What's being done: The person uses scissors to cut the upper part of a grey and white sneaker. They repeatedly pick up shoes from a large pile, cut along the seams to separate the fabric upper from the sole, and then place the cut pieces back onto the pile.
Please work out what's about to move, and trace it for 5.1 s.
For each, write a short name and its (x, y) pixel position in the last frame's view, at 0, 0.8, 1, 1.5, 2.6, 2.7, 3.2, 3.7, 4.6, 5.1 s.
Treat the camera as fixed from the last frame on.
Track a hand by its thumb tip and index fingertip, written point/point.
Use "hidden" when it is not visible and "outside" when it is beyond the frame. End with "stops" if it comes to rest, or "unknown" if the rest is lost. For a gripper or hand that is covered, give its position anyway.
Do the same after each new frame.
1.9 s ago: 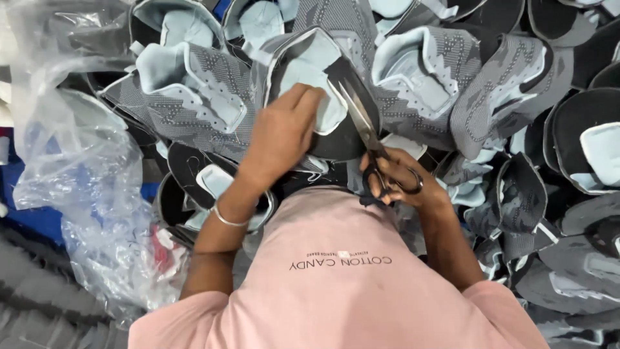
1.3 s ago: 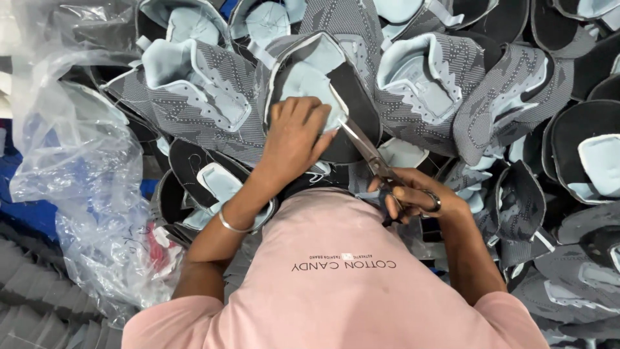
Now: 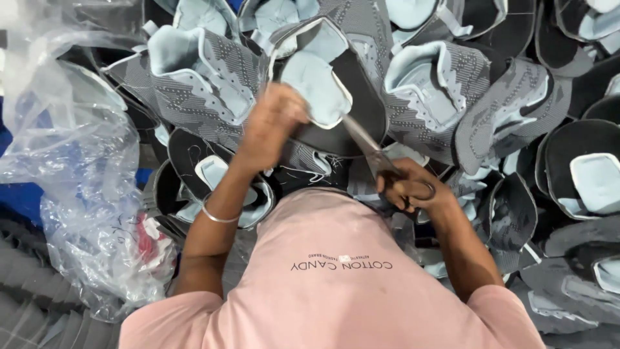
metal scissors with black handles: (381, 163) (365, 88) (366, 90) (362, 131) (362, 130) (362, 128) (365, 138) (364, 133) (398, 71) (402, 72)
grey knit sneaker upper with pale blue lining: (325, 89) (314, 87) (317, 85) (330, 90) (327, 93) (327, 93) (328, 93) (329, 91) (336, 87) (343, 80)
left hand: (295, 109)/(300, 110) (315, 99)/(294, 70) (316, 87)/(286, 52) (340, 78)/(338, 51) (324, 88)/(319, 82) (325, 89)/(319, 83) (321, 96)/(322, 77) (319, 96)/(324, 87) (338, 131)/(321, 88) (336, 91)/(317, 57)
right hand: (400, 182)/(381, 185) (346, 115)/(351, 118) (346, 118)/(351, 119) (356, 160)/(347, 162) (379, 143)/(362, 160) (375, 147)/(363, 160) (393, 147)/(369, 170) (393, 141)/(368, 154) (372, 105)/(393, 109) (374, 105)/(388, 107)

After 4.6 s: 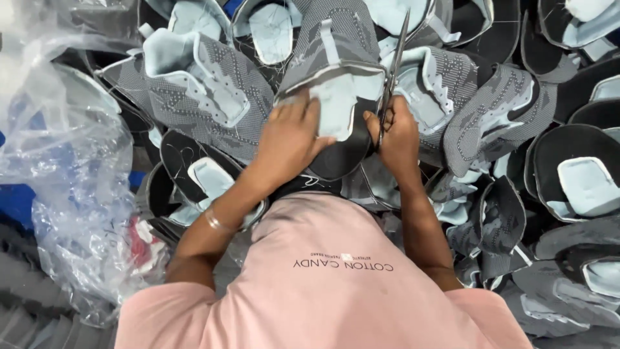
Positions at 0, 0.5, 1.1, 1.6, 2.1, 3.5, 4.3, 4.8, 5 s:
metal scissors with black handles: (390, 82) (394, 84) (393, 81) (396, 83) (390, 81) (347, 125) (403, 100) (363, 91) (346, 84)
grey knit sneaker upper with pale blue lining: (331, 97) (337, 90) (330, 93) (335, 96) (329, 93) (340, 37) stops
grey knit sneaker upper with pale blue lining: (205, 89) (205, 89) (205, 89) (205, 89) (205, 89) (235, 38) (261, 139) (266, 132) (264, 152)
left hand: (333, 139)/(316, 98) (331, 101)/(312, 69) (276, 110)/(269, 98) (218, 90)/(221, 97) (301, 130)/(297, 128) (250, 78)/(226, 62) (227, 65)/(209, 53) (235, 57)/(218, 37) (231, 89)/(220, 70)
right hand: (366, 115)/(385, 118) (367, 114)/(380, 117) (368, 113)/(378, 113) (370, 113)/(379, 113) (365, 114)/(376, 115) (324, 157)/(359, 122) (355, 128)/(377, 103) (336, 127)/(334, 101) (324, 128)/(324, 111)

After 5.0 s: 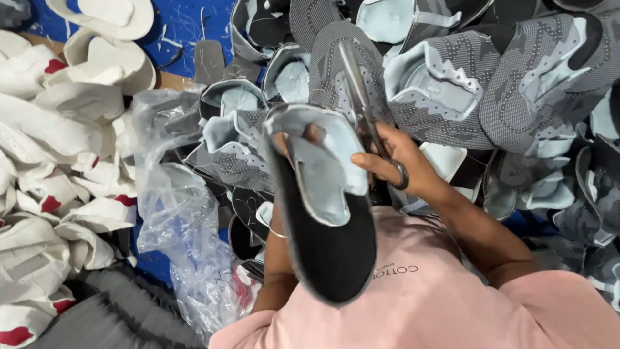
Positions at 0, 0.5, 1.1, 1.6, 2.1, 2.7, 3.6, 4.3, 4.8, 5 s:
metal scissors with black handles: (365, 116) (372, 141) (394, 109) (418, 97) (411, 97) (399, 105) (470, 116) (415, 168) (436, 166) (446, 106)
grey knit sneaker upper with pale blue lining: (322, 194) (260, 197) (325, 197) (354, 149) (349, 155) (347, 162) (348, 149) (346, 150) (343, 149) (339, 147)
left hand: (282, 153)/(272, 143) (269, 140)/(254, 121) (290, 157)/(261, 133) (263, 148)/(262, 140) (373, 144)/(369, 135) (379, 148)/(379, 142) (363, 121)/(368, 121) (370, 135)/(368, 123) (357, 123)/(357, 124) (351, 119)/(353, 119)
right hand: (356, 160)/(357, 145) (364, 167)/(372, 148) (381, 177)/(368, 132) (385, 139)/(395, 116) (383, 141)/(388, 120) (378, 136)/(380, 118) (444, 157)/(444, 131) (430, 177)/(409, 187) (440, 188)/(429, 182) (421, 147)/(434, 132)

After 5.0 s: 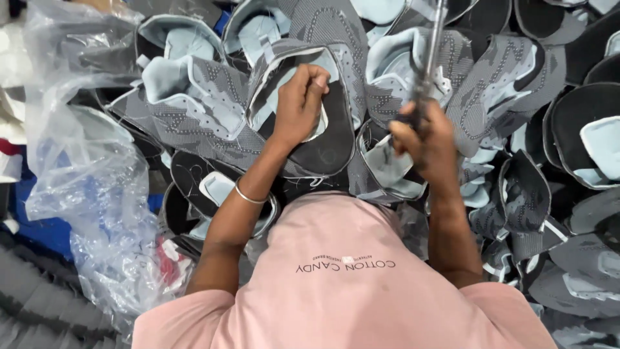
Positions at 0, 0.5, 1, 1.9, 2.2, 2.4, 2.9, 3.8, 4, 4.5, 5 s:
metal scissors with black handles: (424, 87) (379, 76) (346, 135) (347, 137) (385, 112) (429, 85) (459, 82) (444, 72) (431, 72) (413, 61) (422, 59)
grey knit sneaker upper with pale blue lining: (302, 109) (315, 122) (301, 153) (232, 162) (213, 159) (361, 99) (359, 101) (341, 104) (333, 109) (335, 109) (337, 113)
left hand: (323, 78)/(324, 78) (238, 97)/(225, 74) (282, 113)/(270, 64) (272, 93)/(259, 67) (271, 89)/(256, 68) (281, 82)/(260, 57) (295, 92)/(276, 78) (251, 92)/(248, 58) (294, 94)/(281, 70) (302, 84)/(281, 86) (316, 112)/(286, 98)
right hand: (392, 125)/(403, 112) (370, 129)/(373, 118) (340, 179)/(336, 158) (336, 150)/(350, 143) (357, 153)/(372, 136) (387, 153)/(380, 122) (414, 128)/(417, 122) (399, 124)/(400, 115) (385, 118)/(386, 77) (371, 106)/(373, 75) (383, 102)/(379, 73)

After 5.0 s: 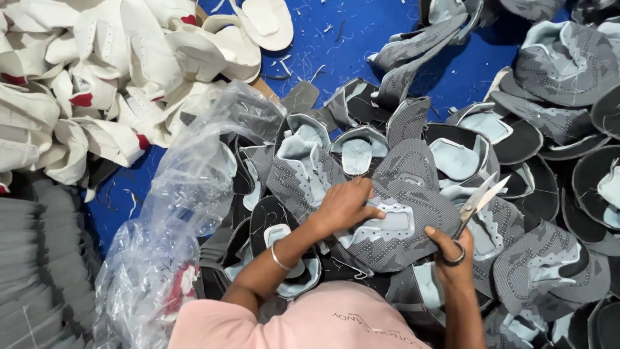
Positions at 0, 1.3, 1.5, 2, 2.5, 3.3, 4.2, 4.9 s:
metal scissors with black handles: (466, 215) (435, 158) (437, 155) (429, 153) (435, 151) (457, 167) (434, 133) (459, 134)
grey knit sneaker upper with pale blue lining: (395, 223) (397, 216) (397, 212) (394, 212) (399, 218) (402, 212) (410, 195) (409, 200)
left hand: (383, 215)/(366, 197) (395, 205)/(384, 208) (386, 200)/(376, 189) (390, 206)/(373, 199) (401, 213)/(386, 212) (405, 186)/(391, 185) (398, 182)/(386, 189) (404, 165)/(395, 129)
right hand: (431, 231)/(432, 213) (415, 169)/(432, 165) (417, 168)/(432, 163) (411, 170)/(426, 162) (418, 167)/(433, 159) (435, 170)/(437, 162) (420, 147)/(436, 136) (435, 148)/(441, 144)

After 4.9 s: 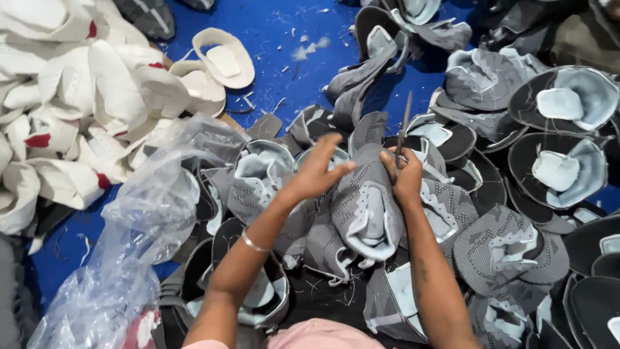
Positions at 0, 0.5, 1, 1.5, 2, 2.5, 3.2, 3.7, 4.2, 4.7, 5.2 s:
metal scissors with black handles: (401, 141) (419, 141) (410, 147) (435, 147) (423, 148) (409, 153) (441, 147) (384, 152) (397, 141) (381, 161) (370, 156)
grey knit sneaker upper with pale blue lining: hidden hidden (378, 188) (378, 188) (378, 188) (378, 188) (378, 188) (378, 188) (396, 152) (414, 114) (388, 130)
grey knit sneaker upper with pale blue lining: (368, 208) (355, 157) (285, 158) (367, 128) (349, 126) (406, 107) (348, 178) (339, 166) (353, 136) (354, 59) (340, 94)
left hand: (352, 167)/(340, 137) (332, 123)/(346, 124) (311, 129)/(321, 129) (338, 148)/(331, 148) (333, 151)/(333, 152) (412, 163)/(422, 150) (326, 159)/(325, 153) (315, 152)/(308, 159) (351, 164)/(342, 151) (323, 111)/(327, 85) (316, 143)/(309, 125)
right hand: (382, 155)/(388, 153) (420, 152)/(397, 146) (403, 157)/(386, 154) (427, 155)/(410, 151) (408, 151)/(403, 144) (400, 156)/(388, 154) (439, 150)/(420, 143) (371, 171)/(370, 155) (374, 165)/(377, 151) (401, 186)/(353, 170) (365, 175)/(351, 170)

